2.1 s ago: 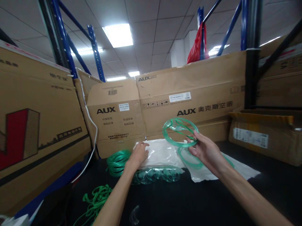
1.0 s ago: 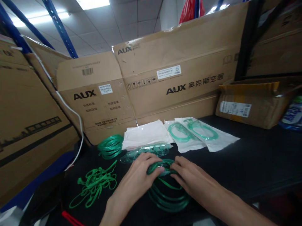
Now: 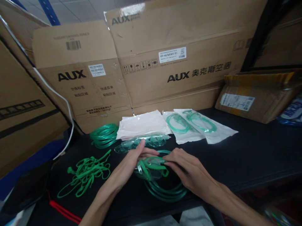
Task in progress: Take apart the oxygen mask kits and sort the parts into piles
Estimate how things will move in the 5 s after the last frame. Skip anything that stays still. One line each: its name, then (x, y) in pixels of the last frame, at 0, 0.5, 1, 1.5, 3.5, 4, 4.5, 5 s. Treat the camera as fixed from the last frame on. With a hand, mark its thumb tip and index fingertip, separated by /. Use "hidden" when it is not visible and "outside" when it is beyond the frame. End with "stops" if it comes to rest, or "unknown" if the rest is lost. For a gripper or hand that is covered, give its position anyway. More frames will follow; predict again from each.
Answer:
coil of green tubing: (165, 176) (164, 176) (170, 177) (178, 179) (102, 132) (90, 141) stops
clear green oxygen mask: (148, 168) (153, 180) (147, 172) (153, 164) (150, 164) (150, 163) (147, 144) (150, 145)
green elastic strap: (155, 169) (163, 188) (155, 180) (157, 170) (155, 163) (153, 163) (152, 156) (151, 146)
left hand: (145, 142)/(159, 155) (162, 164)/(163, 179) (152, 163)/(155, 168) (155, 161)/(157, 160) (87, 125)/(85, 127) (133, 162)/(131, 174) (145, 163)/(142, 143) (149, 165)/(145, 147)
right hand: (168, 163)/(163, 165) (171, 170)/(162, 169) (171, 160)/(168, 153) (187, 160)/(179, 150) unknown

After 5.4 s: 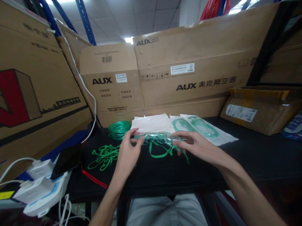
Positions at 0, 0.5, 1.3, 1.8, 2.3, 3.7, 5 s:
clear green oxygen mask: (176, 142) (168, 136) (172, 144) (175, 145) (174, 146) (192, 118) (166, 135)
green elastic strap: (159, 149) (166, 149) (163, 160) (165, 164) (165, 167) (131, 158) (108, 155)
left hand: (143, 136)/(141, 130) (165, 150)/(166, 147) (165, 154)/(167, 153) (166, 150)/(166, 149) (168, 153)/(169, 157) (121, 132)/(119, 133) (163, 136)/(165, 133)
right hand: (171, 142)/(168, 141) (167, 141)/(168, 136) (168, 144)/(169, 139) (171, 149)/(169, 141) (172, 150)/(167, 141) (189, 120)/(192, 114) (170, 135)/(168, 130)

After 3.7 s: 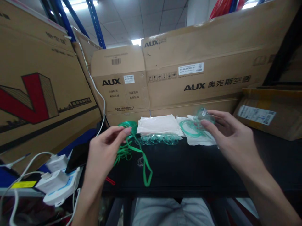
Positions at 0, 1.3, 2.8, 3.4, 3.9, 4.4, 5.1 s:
clear green oxygen mask: (203, 119) (174, 136) (177, 139) stops
green elastic strap: (140, 157) (116, 152) stops
white and clear pouch: (211, 131) (211, 131) (211, 131) (228, 130) (225, 110) (170, 110) (165, 113)
coil of green tubing: (216, 129) (216, 129) (216, 129) (214, 125) (200, 120) (173, 110) (168, 114)
clear green oxygen mask: (207, 124) (207, 124) hidden hidden hidden (159, 107) (154, 109)
left hand: (131, 131)/(129, 132) (171, 137)/(172, 134) (178, 136)/(181, 132) (177, 137)/(180, 133) (201, 129)/(198, 125) (172, 117)/(171, 113) (165, 122)/(163, 118)
right hand: (201, 121)/(204, 115) (178, 136)/(175, 131) (210, 126)/(210, 123) (209, 129)/(212, 129) (225, 112)/(221, 112) (193, 123)/(187, 121) unknown

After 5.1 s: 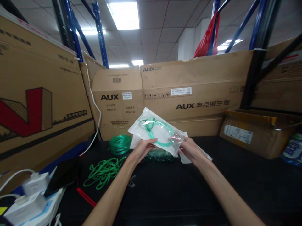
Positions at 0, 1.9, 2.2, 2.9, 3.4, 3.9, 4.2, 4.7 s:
white and clear pouch: (158, 131) (153, 139) stops
coil of green tubing: (160, 133) (180, 182) (179, 183) (180, 182) (182, 180) (185, 182) (184, 181) (177, 171)
clear green oxygen mask: (148, 125) (155, 178) (158, 178) (158, 183) (164, 185) (149, 176) (152, 179) (156, 177)
green elastic strap: (150, 124) (156, 191) (159, 187) (160, 198) (166, 199) (158, 189) (163, 190) (169, 188)
left hand: (158, 139)/(157, 134) (166, 140)/(158, 134) (170, 145)/(170, 144) (168, 165)/(166, 174) (172, 179)/(168, 189) (159, 173)/(158, 177) (157, 167)/(158, 174) (160, 163)/(159, 173)

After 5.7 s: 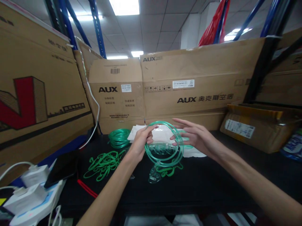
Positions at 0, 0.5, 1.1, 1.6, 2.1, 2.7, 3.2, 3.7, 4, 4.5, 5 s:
coil of green tubing: (164, 144) (139, 136) (117, 129) (120, 132) stops
clear green oxygen mask: (156, 173) (156, 173) (156, 173) (156, 173) (158, 169) (158, 159) (164, 153) (166, 153) (172, 147) (171, 150) (169, 151)
green elastic strap: (170, 169) (170, 169) (170, 169) (170, 169) (161, 167) (169, 172) (169, 165) (171, 168) (171, 156) (169, 162) (165, 160)
left hand: (158, 125)/(158, 129) (139, 119)/(139, 120) (110, 128)/(110, 132) (122, 132)/(120, 130) (156, 173)/(158, 163) (161, 156)/(161, 162) (161, 157)/(159, 166) (161, 154)/(160, 163) (166, 159)/(166, 168) (168, 157)/(167, 162) (163, 157)/(164, 162)
right hand: (181, 127)/(171, 121) (145, 131)/(149, 136) (123, 125)/(124, 125) (155, 138)/(153, 140) (162, 167)/(155, 162) (163, 157)/(160, 160) (165, 150)/(163, 155) (164, 152)/(162, 152) (173, 144)/(170, 142) (173, 148)/(167, 138) (167, 158)/(163, 146)

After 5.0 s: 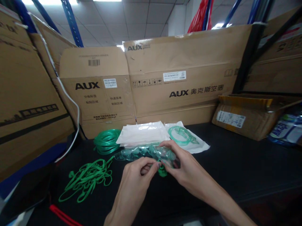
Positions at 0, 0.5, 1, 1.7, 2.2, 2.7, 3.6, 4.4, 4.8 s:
clear green oxygen mask: (166, 155) (169, 151) (166, 157) (182, 139) (181, 140) (168, 149) (155, 155) (158, 158) (158, 163)
green elastic strap: (162, 169) (162, 174) (158, 168) (171, 194) (75, 181) (80, 176) stops
left hand: (159, 163)/(160, 168) (162, 168)/(162, 175) (156, 161)/(155, 161) (171, 177)/(169, 182) (86, 153)/(85, 158) (109, 167)/(110, 158) (150, 155)/(155, 155) (152, 157)/(151, 154) (155, 158)/(156, 163)
right hand: (163, 163)/(158, 149) (168, 157)/(161, 145) (165, 164)/(158, 151) (181, 142)/(180, 130) (177, 144)/(178, 131) (165, 155)/(161, 144) (156, 154)/(152, 148) (158, 155)/(153, 151) (157, 156)/(150, 151)

